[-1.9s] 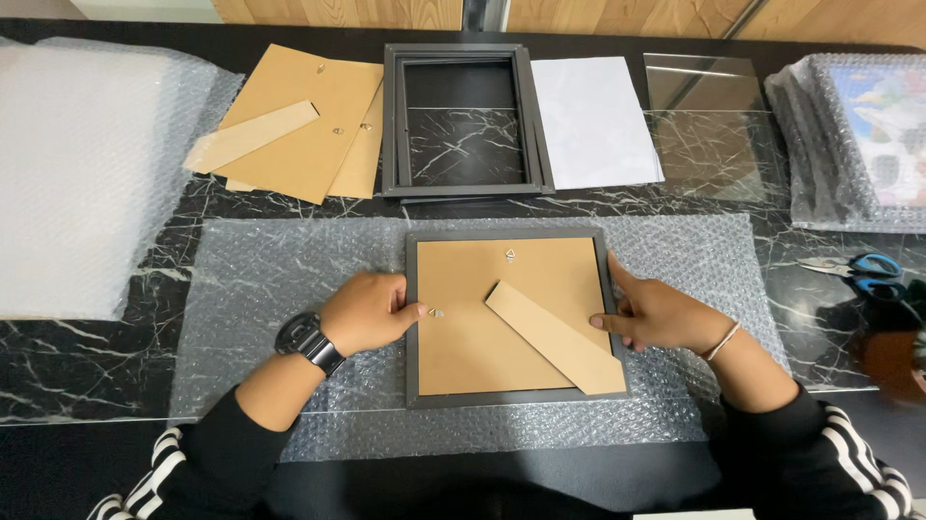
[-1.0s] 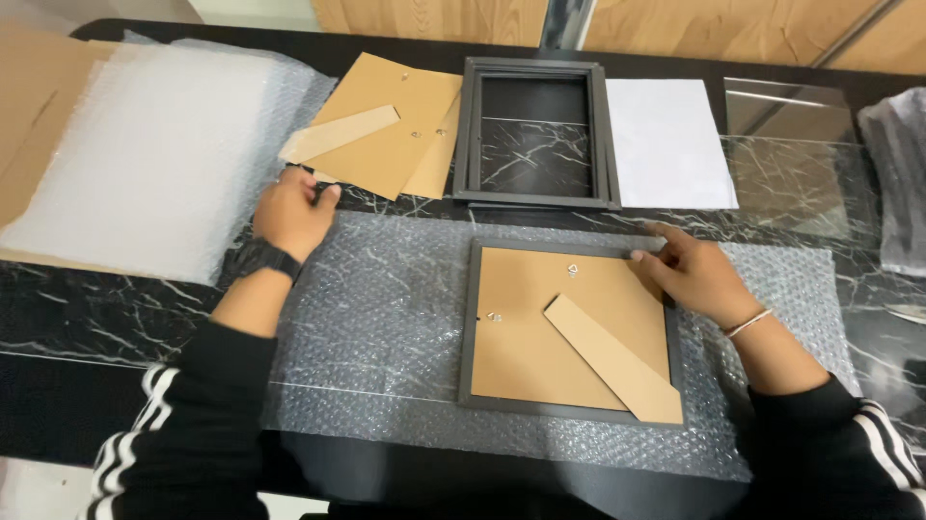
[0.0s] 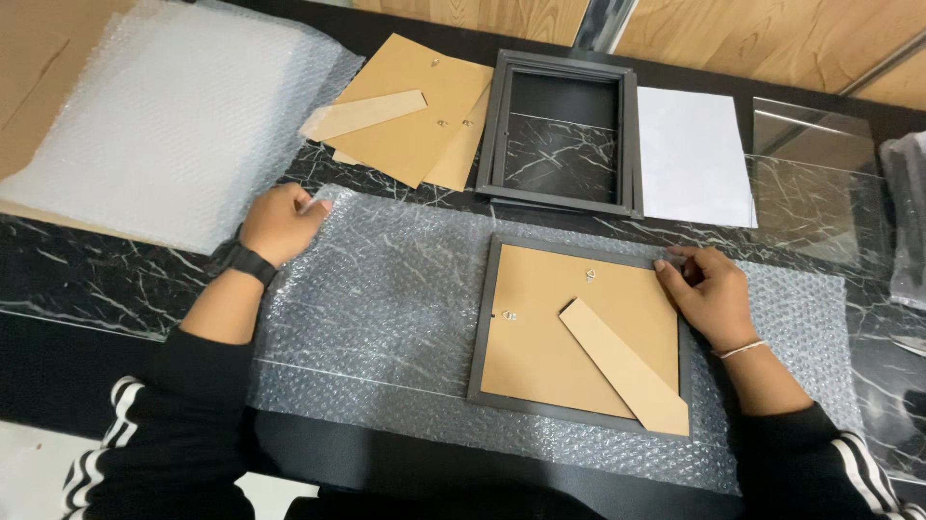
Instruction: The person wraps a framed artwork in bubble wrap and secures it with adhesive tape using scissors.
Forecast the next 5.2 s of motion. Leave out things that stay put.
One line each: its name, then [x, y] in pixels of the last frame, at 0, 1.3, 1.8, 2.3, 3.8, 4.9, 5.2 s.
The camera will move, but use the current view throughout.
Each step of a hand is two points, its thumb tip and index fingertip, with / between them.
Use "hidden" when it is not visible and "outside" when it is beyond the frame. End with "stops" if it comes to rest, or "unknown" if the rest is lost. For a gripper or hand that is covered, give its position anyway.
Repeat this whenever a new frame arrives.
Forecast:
clear bubble wrap sheet: [550, 344] [625, 358] [664, 365] [658, 366] [643, 362] [584, 360] [580, 360]
left hand: [329, 208]/[310, 212] [667, 246]/[653, 245] [659, 309]/[670, 290] [592, 393]/[611, 342] [607, 339]/[630, 309] [564, 292]/[559, 254] [580, 287]/[600, 255]
right hand: [660, 265]/[671, 251] [676, 286]/[681, 265] [680, 287]/[685, 274] [686, 283]/[688, 282] [809, 335]/[802, 347] [621, 291]/[624, 259] [598, 300]/[605, 255]

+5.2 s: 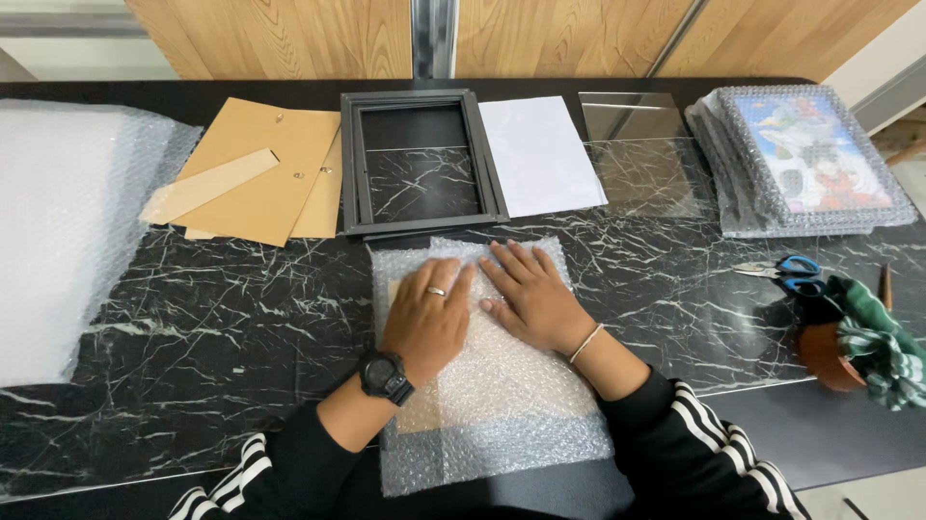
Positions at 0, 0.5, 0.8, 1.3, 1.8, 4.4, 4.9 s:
clear bubble wrap sheet: [485, 367] [634, 323] stops
green checked cloth: [880, 344] [880, 344] [880, 344] [880, 344] [901, 319] outside outside
brown tape roll: [828, 354] [828, 354] [828, 354] [828, 354] [828, 354] [847, 345] [820, 237]
left hand: [463, 299]/[471, 265] [477, 318]/[454, 277] [455, 308]/[443, 275] [454, 309]/[456, 279] [462, 311]/[459, 281] unknown
right hand: [484, 307]/[480, 262] [595, 252]/[596, 239] [587, 269]/[588, 259] [723, 252]/[731, 250] [890, 328]/[911, 327] [810, 348]/[814, 348] [788, 272]/[794, 279]

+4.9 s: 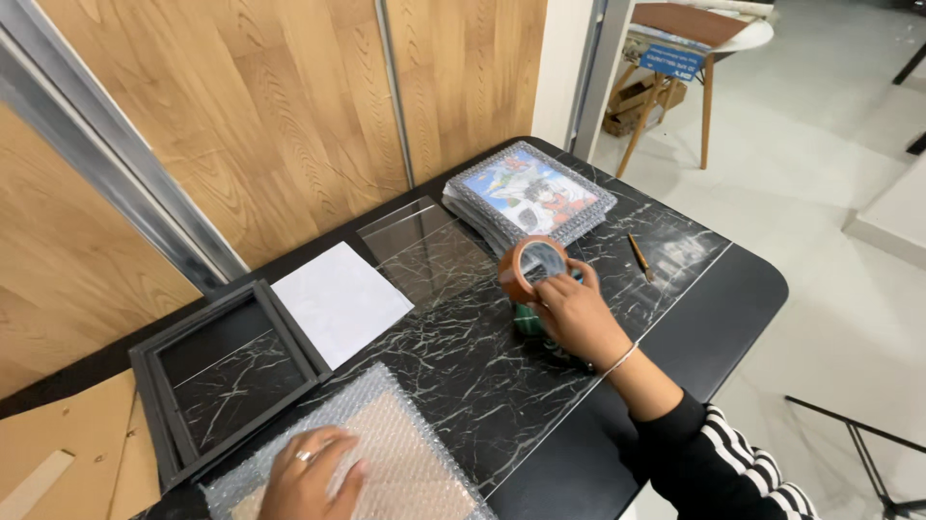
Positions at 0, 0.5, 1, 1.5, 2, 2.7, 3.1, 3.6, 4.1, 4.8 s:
brown tape roll: [532, 269] [488, 298] [490, 296] [485, 304] [485, 306] [487, 313] [489, 315] [492, 325] [497, 328] [505, 325]
left hand: [364, 462]/[360, 438] [474, 293]/[469, 288] [480, 312]/[474, 288] [470, 304]/[466, 306] [475, 317]/[470, 301] [474, 334]/[464, 311] [474, 345]/[466, 315] [459, 338]/[476, 336] [461, 351]/[476, 329] [474, 337]/[479, 316]
right hand: [533, 302]/[540, 305] [480, 329]/[486, 322] [484, 328]/[486, 312] [471, 340]/[478, 330] [469, 342]/[475, 332] [473, 348]/[475, 338] [479, 350]/[482, 349] [474, 358]/[481, 357] stops

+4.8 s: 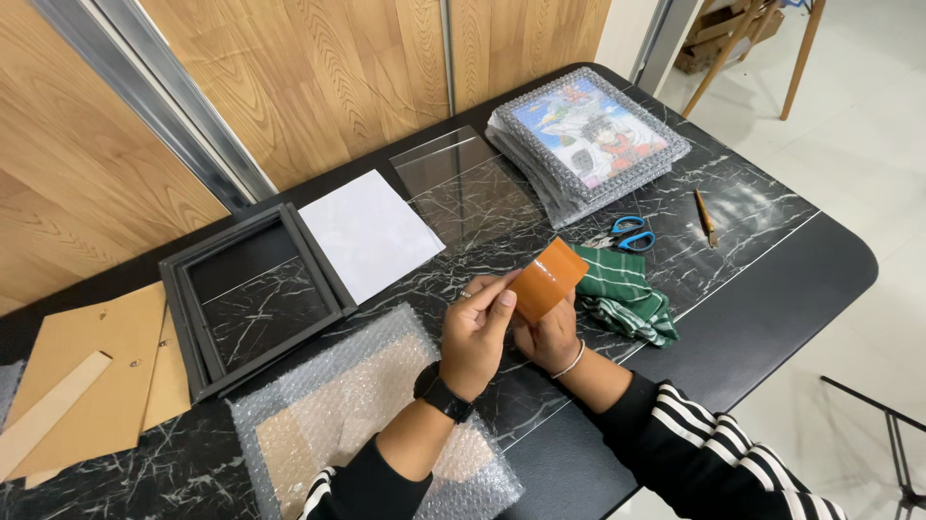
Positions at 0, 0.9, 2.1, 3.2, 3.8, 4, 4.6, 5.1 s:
brown tape roll: [546, 280] [522, 275] [516, 276] [526, 283] stops
left hand: [511, 292]/[518, 269] [478, 279]/[477, 279] [475, 282]/[484, 284] [491, 292]/[504, 293] [495, 308]/[508, 290] [493, 291]/[504, 287] stops

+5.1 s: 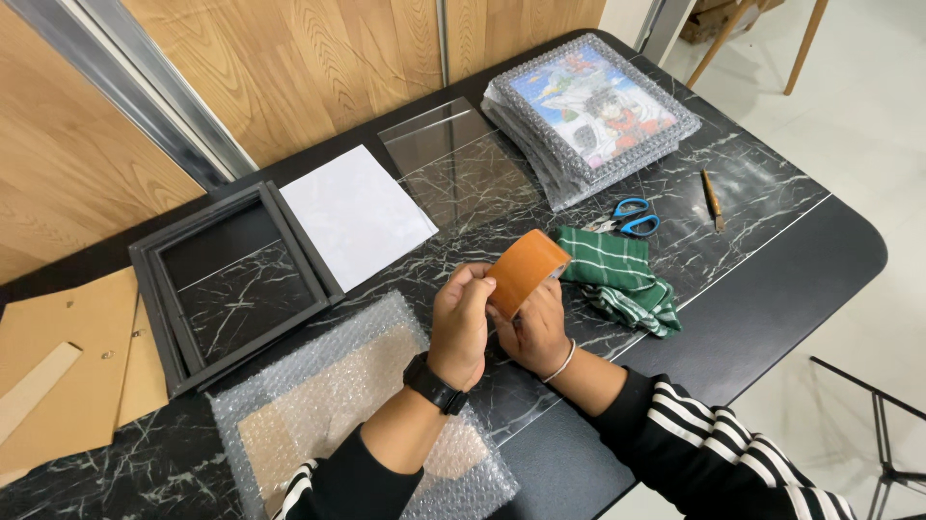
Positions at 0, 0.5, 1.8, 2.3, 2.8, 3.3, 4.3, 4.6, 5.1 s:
brown tape roll: [527, 272] [526, 271] [493, 275] [482, 279] [491, 273] [493, 274] [477, 285] stops
left hand: [493, 286]/[501, 282] [494, 289]/[503, 272] [454, 283]/[447, 294] [446, 291]/[442, 297] [464, 283]/[457, 251] [474, 271]/[468, 270] [481, 284]/[465, 280] stops
right hand: [490, 306]/[500, 297] [494, 306]/[505, 299] [476, 317]/[485, 310] [474, 318]/[483, 316] [483, 307]/[489, 303] [485, 309]/[489, 303] [476, 309]/[471, 294] stops

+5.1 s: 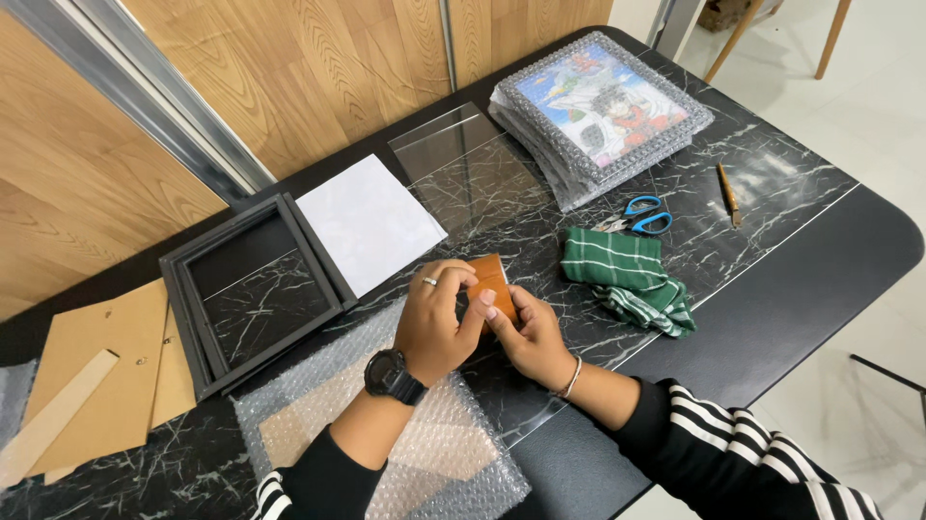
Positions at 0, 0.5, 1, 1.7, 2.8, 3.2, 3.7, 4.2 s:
left hand: [487, 285]/[473, 288] [489, 292]/[484, 294] [488, 292]/[483, 292] [505, 311]/[478, 272] [493, 313]/[477, 257] [494, 306]/[492, 269] [494, 306]/[491, 265] [486, 304]/[487, 257]
right hand: [489, 310]/[486, 297] [484, 308]/[477, 299] [485, 303]/[480, 296] [518, 300]/[524, 282] [497, 277]/[495, 261] [496, 257]/[496, 264] [496, 262]/[492, 263] [665, 228]/[646, 203]

